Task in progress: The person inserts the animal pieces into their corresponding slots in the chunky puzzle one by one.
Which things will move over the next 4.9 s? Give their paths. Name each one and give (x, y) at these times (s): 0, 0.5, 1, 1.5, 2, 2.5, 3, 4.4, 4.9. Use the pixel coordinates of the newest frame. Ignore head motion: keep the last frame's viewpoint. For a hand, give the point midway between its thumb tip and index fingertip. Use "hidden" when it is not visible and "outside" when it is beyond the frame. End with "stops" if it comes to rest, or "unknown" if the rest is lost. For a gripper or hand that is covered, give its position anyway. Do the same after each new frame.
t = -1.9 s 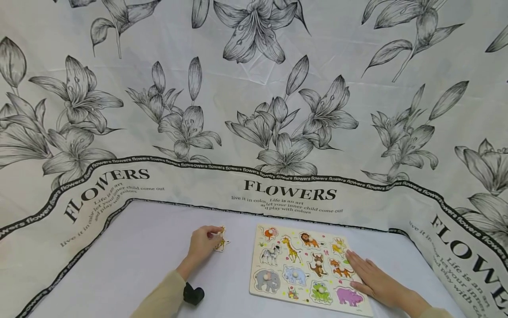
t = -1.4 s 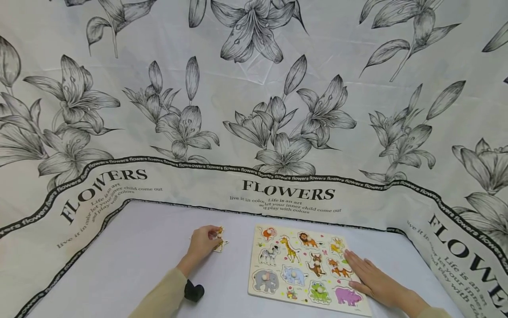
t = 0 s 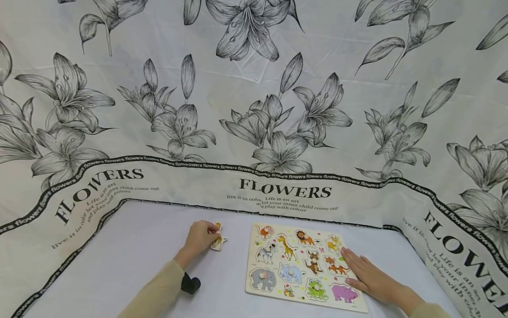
yellow giraffe puzzle piece: (217, 238) (232, 241) (247, 244) (265, 246) (275, 246) (283, 248) stops
left hand: (229, 232) (242, 235) (257, 238) (273, 238) (282, 238) (290, 239) (294, 242) (294, 244) (281, 238)

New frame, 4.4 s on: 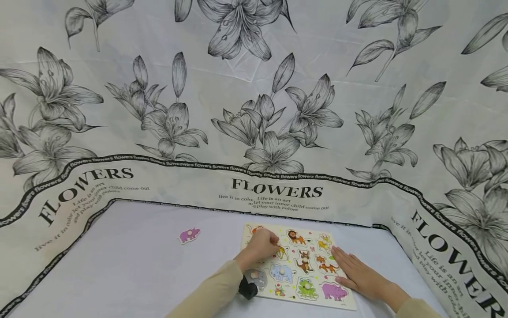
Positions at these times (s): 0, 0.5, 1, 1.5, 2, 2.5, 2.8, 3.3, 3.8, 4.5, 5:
purple hippo puzzle piece: (190, 235) (190, 235) (190, 235) (190, 235) (190, 235) (191, 233) (191, 233) (192, 233) (192, 233) (213, 233) (236, 242)
left hand: (286, 243) (273, 238) (249, 234) (221, 224) (202, 226) (199, 230) (199, 231) (200, 231) (201, 231) (222, 231) (245, 239)

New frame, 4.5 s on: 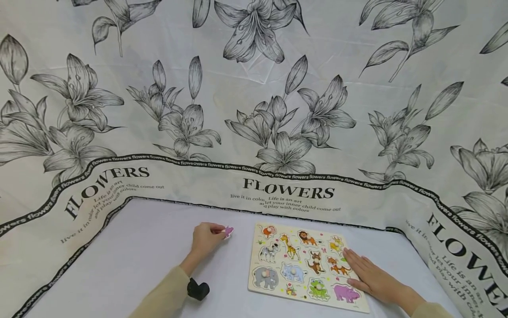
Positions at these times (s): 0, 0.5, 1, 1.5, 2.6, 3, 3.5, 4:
purple hippo puzzle piece: (225, 231) (248, 240) (272, 251) (297, 261) (340, 288) (348, 293) (351, 293) hidden
left hand: (233, 230) (256, 239) (279, 248) (304, 258) (345, 284) (353, 289) (357, 288) unknown

